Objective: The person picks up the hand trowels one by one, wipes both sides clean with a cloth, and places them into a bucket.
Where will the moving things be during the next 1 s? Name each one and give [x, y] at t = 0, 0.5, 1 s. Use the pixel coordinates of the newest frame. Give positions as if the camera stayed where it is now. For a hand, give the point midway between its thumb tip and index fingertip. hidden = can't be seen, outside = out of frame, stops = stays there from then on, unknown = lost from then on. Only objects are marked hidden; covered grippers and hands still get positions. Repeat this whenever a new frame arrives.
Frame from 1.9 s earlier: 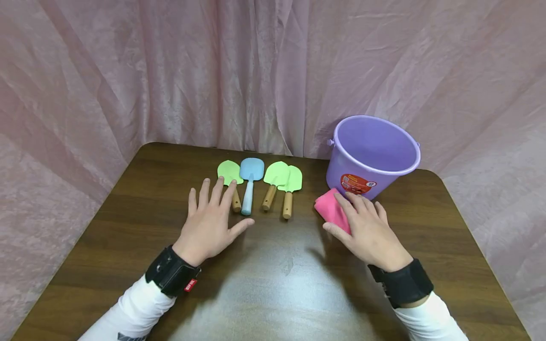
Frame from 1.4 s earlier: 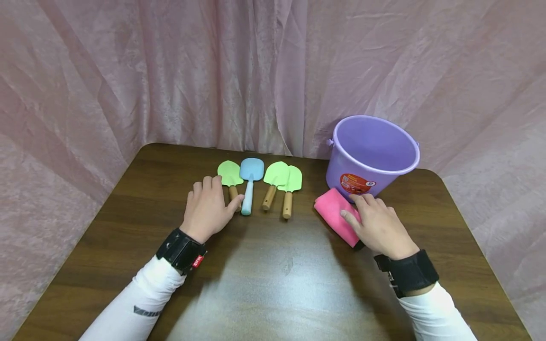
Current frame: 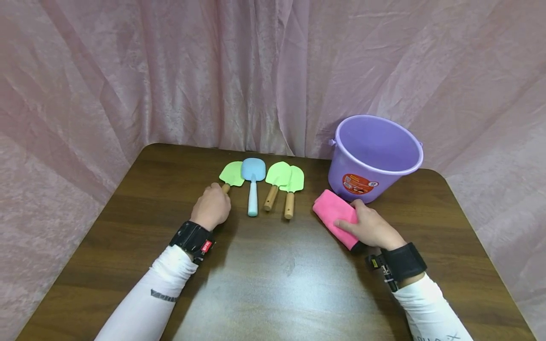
green trowel with wooden handle: [229, 183] [218, 182] [223, 173]
pink cloth with black trim: [339, 219] [336, 212] [332, 198]
left hand: [220, 194] [206, 195] [209, 187]
right hand: [340, 215] [339, 205] [336, 192]

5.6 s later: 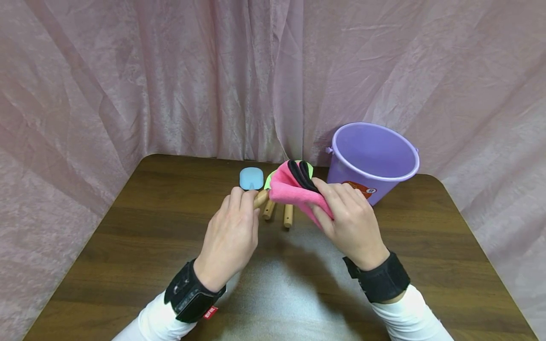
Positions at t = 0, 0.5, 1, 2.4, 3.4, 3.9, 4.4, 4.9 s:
pink cloth with black trim: [299, 189] [311, 183] [322, 178] [307, 197] [313, 193] [321, 181] [326, 176] [317, 182]
right hand: [311, 192] [321, 185] [330, 180] [311, 195] [319, 190] [328, 182] [333, 179] [324, 185]

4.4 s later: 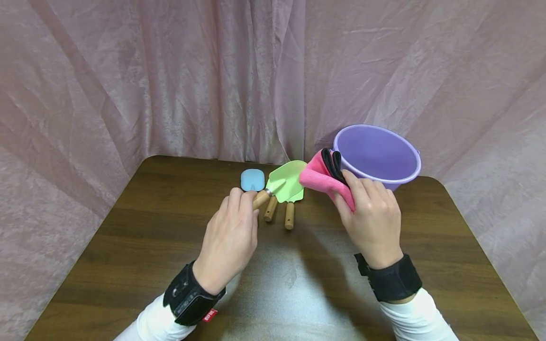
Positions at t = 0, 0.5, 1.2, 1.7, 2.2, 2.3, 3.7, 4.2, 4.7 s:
green trowel with wooden handle: [275, 187] [274, 186] [272, 187] [271, 186] [272, 186] [272, 186] [279, 191] [276, 194] [276, 200]
pink cloth with black trim: [328, 178] [319, 183] [302, 198] [304, 199] [320, 188] [323, 188] [326, 186] [309, 190] [303, 200]
left hand: [254, 203] [253, 202] [253, 202] [253, 203] [252, 203] [252, 203] [263, 209] [264, 214] [270, 217]
right hand: [335, 180] [326, 187] [310, 201] [312, 201] [328, 190] [330, 189] [330, 187] [318, 196] [323, 197]

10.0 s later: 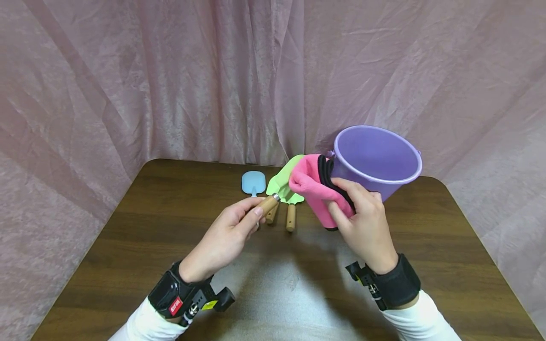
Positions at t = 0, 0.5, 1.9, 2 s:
pink cloth with black trim: [321, 189] [305, 196] [334, 183] hidden
right hand: [327, 191] [315, 199] [341, 181] unknown

